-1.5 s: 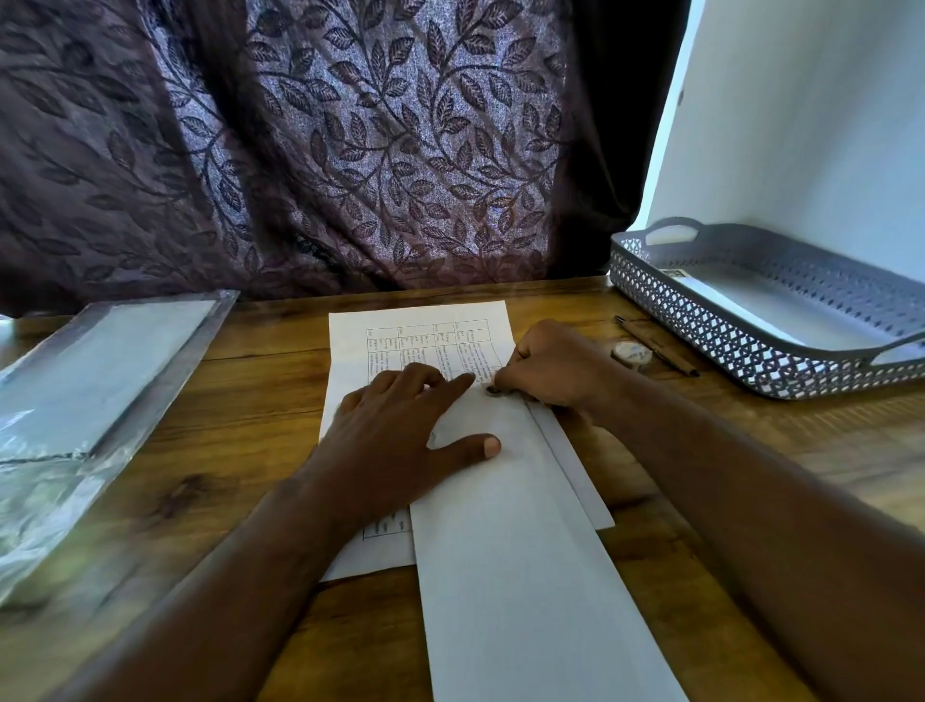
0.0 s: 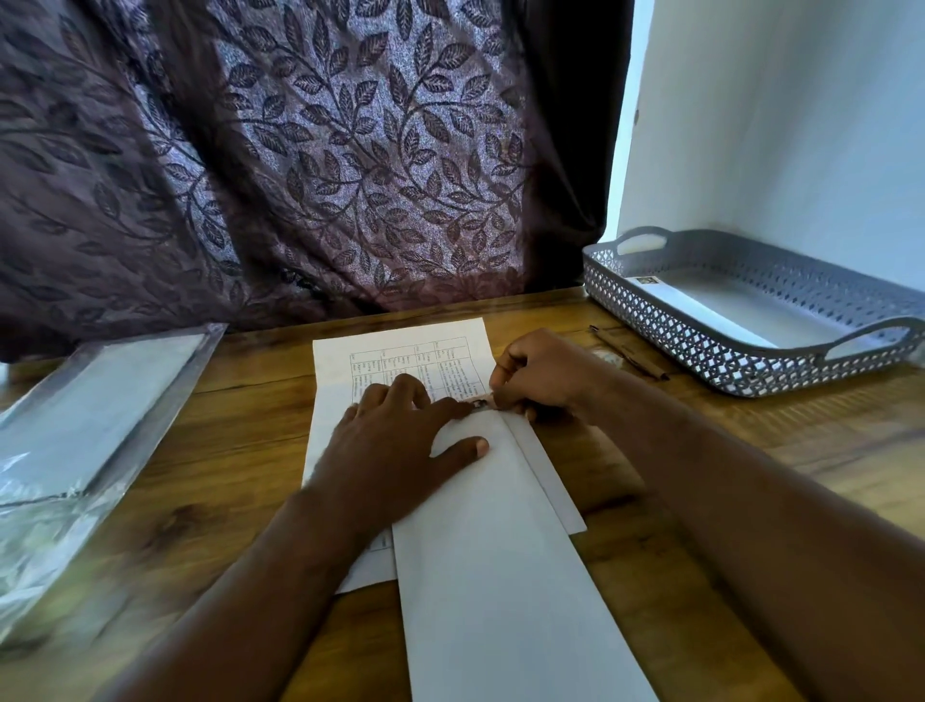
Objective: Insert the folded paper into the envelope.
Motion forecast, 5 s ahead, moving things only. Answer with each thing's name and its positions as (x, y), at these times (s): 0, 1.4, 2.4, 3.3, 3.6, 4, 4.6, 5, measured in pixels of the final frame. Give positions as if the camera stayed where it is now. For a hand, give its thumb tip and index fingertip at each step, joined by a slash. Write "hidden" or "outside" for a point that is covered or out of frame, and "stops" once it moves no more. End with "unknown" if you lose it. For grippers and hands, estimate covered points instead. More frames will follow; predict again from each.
white envelope with stamp: (502, 564) (502, 564) (502, 564) (486, 508) (481, 476) (474, 423) (397, 362) (477, 349)
left hand: (481, 442)/(464, 398) (482, 443)/(461, 406) (484, 440)/(455, 380) (388, 378)/(372, 342) (364, 349)/(390, 354) (434, 389)/(446, 372) (365, 354)/(367, 334) (439, 366)/(452, 361)
right hand: (495, 406)/(498, 395) (495, 404)/(491, 390) (481, 397)/(500, 390) (465, 367)/(468, 386) (477, 361)/(470, 359) (503, 321)/(497, 341) (494, 370)/(498, 384) (583, 380)/(571, 374)

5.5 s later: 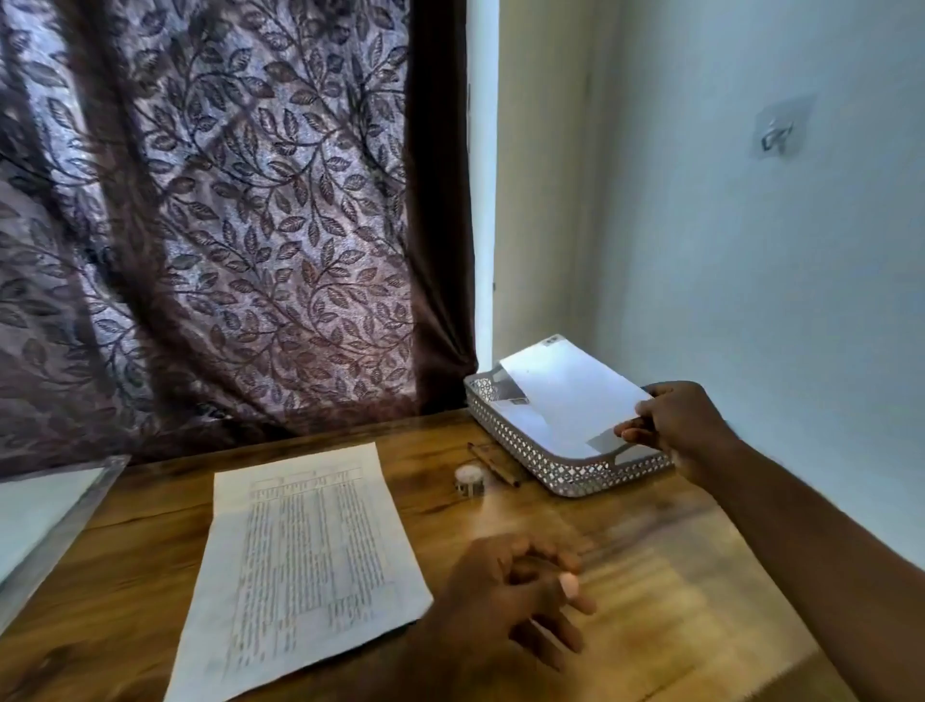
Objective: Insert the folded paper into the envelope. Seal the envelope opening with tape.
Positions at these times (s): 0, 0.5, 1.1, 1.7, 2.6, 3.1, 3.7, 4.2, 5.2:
white envelope with stamp: (575, 395) (550, 419) (549, 426) (540, 431) stops
printed paper sheet: (301, 557) (301, 557) (301, 557) (301, 557) (304, 552) (308, 560) (311, 558) (312, 567) (316, 596)
left hand: (574, 578)/(571, 566) (594, 583)/(591, 584) (585, 572)/(585, 572) (582, 572)/(586, 569) (184, 505)/(185, 511) (231, 509)/(184, 489) (221, 489)/(221, 485) (210, 490)/(224, 485) (248, 507)/(251, 510)
right hand: (644, 415)/(628, 407) (608, 408)/(603, 405) (599, 420)/(598, 427) (554, 410)/(555, 421) (344, 505)/(353, 477) (341, 505)/(349, 480) (383, 462)/(385, 442) (390, 450)/(378, 447) (365, 467)/(361, 457)

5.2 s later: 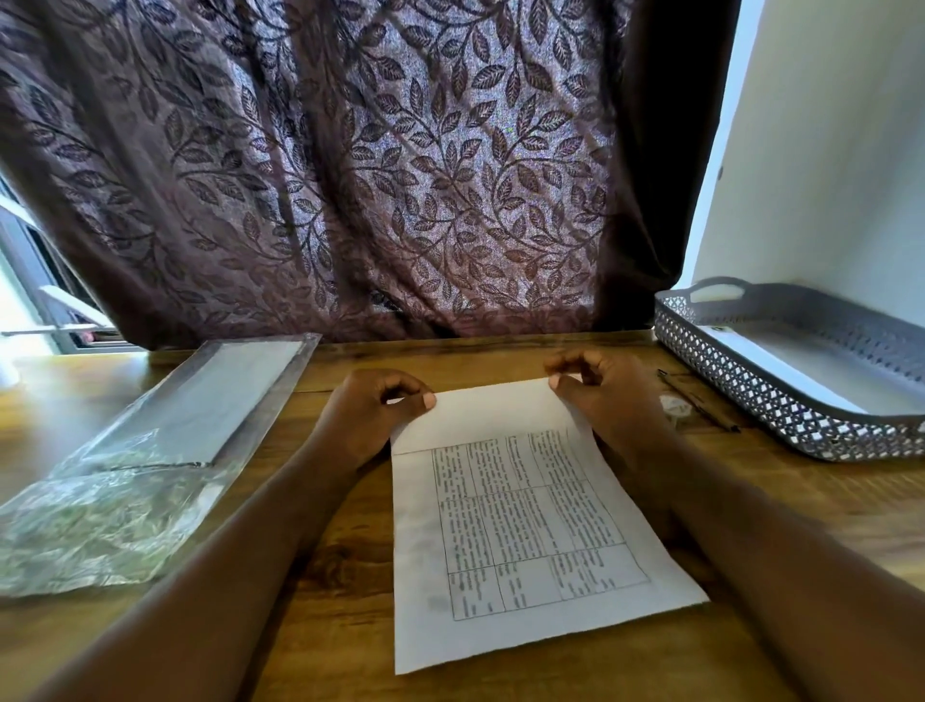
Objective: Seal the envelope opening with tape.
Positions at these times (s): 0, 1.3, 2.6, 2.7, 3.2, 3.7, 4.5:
printed paper sheet: (509, 504) (498, 504) (492, 492) (493, 494) (515, 469) (496, 461) (519, 479)
left hand: (431, 399)/(434, 401) (420, 393)/(425, 394) (396, 392)/(398, 400) (396, 394)/(401, 401) (407, 389)/(413, 381) (383, 388)/(407, 388) (444, 398)/(453, 399)
right hand: (550, 378)/(545, 366) (564, 378)/(556, 387) (563, 373)/(554, 379) (562, 374)/(553, 379) (571, 380)/(560, 372) (572, 382)/(558, 383) (514, 395)/(508, 401)

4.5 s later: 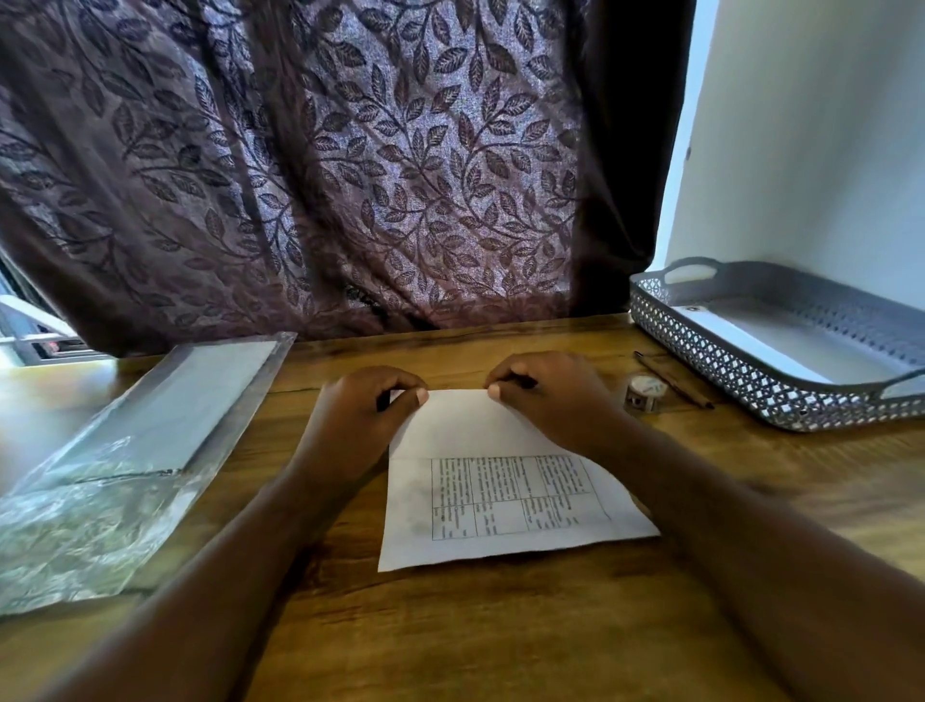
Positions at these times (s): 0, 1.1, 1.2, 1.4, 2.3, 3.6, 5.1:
printed paper sheet: (491, 466) (468, 453) (453, 452) (443, 463) (471, 439) (465, 426) (460, 438)
left hand: (420, 390)/(429, 391) (396, 382)/(402, 380) (418, 377)/(418, 363) (446, 386)/(453, 388) (383, 388)/(378, 395) (402, 403)/(405, 390) (428, 381)/(435, 384)
right hand: (489, 383)/(485, 389) (527, 379)/(524, 379) (515, 376)/(510, 376) (494, 383)/(488, 382) (534, 376)/(534, 365) (524, 375)/(513, 358) (508, 372)/(503, 375)

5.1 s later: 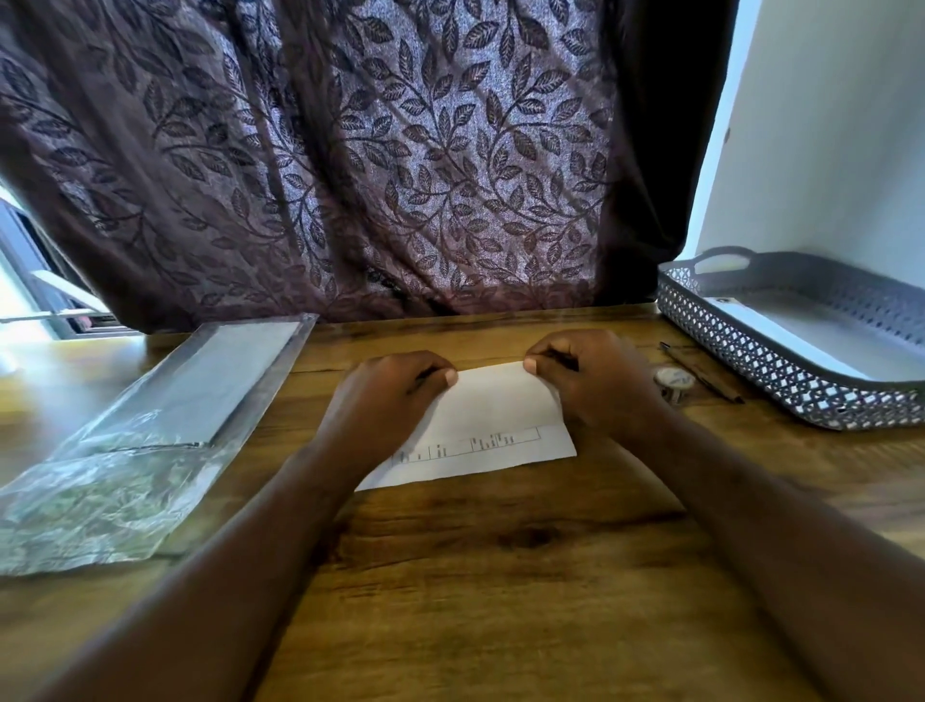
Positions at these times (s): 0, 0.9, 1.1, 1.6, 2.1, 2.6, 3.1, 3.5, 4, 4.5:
printed paper sheet: (480, 423) (489, 407) (487, 397) (472, 345) (496, 345) (528, 325) (498, 338) (452, 319) (424, 325) (450, 331)
left hand: (449, 365)/(456, 368) (396, 369)/(402, 381) (399, 349)/(408, 360) (386, 348)/(399, 339) (430, 362)/(428, 341) (457, 360)/(452, 336) (433, 361)/(434, 340) (444, 345)/(451, 334) (439, 340)/(448, 331) (360, 318)/(376, 324)
right hand: (531, 359)/(525, 361) (562, 354)/(555, 355) (564, 349)/(557, 353) (543, 389)/(533, 345) (559, 336)/(548, 332) (543, 321)/(522, 323) (581, 315)/(555, 319) (531, 351)/(510, 354) (514, 359)/(493, 364) (534, 360)/(513, 365)

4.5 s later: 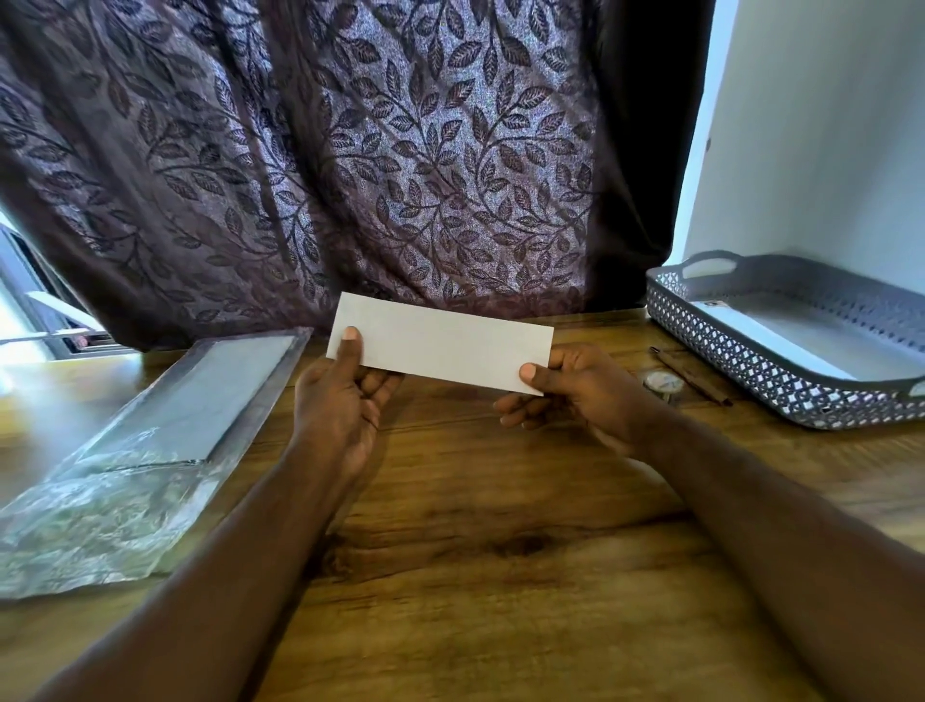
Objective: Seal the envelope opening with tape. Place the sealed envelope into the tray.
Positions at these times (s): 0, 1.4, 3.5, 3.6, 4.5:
printed paper sheet: (441, 343) (480, 409) (492, 404) stops
plain white envelope: hidden hidden hidden (135, 413) (37, 428)
left hand: (353, 333)/(369, 337) (383, 409)/(383, 392) (27, 559)/outside (24, 546)/outside (37, 569)/(9, 506)
right hand: (525, 369)/(504, 375) (558, 393)/(555, 377) unknown

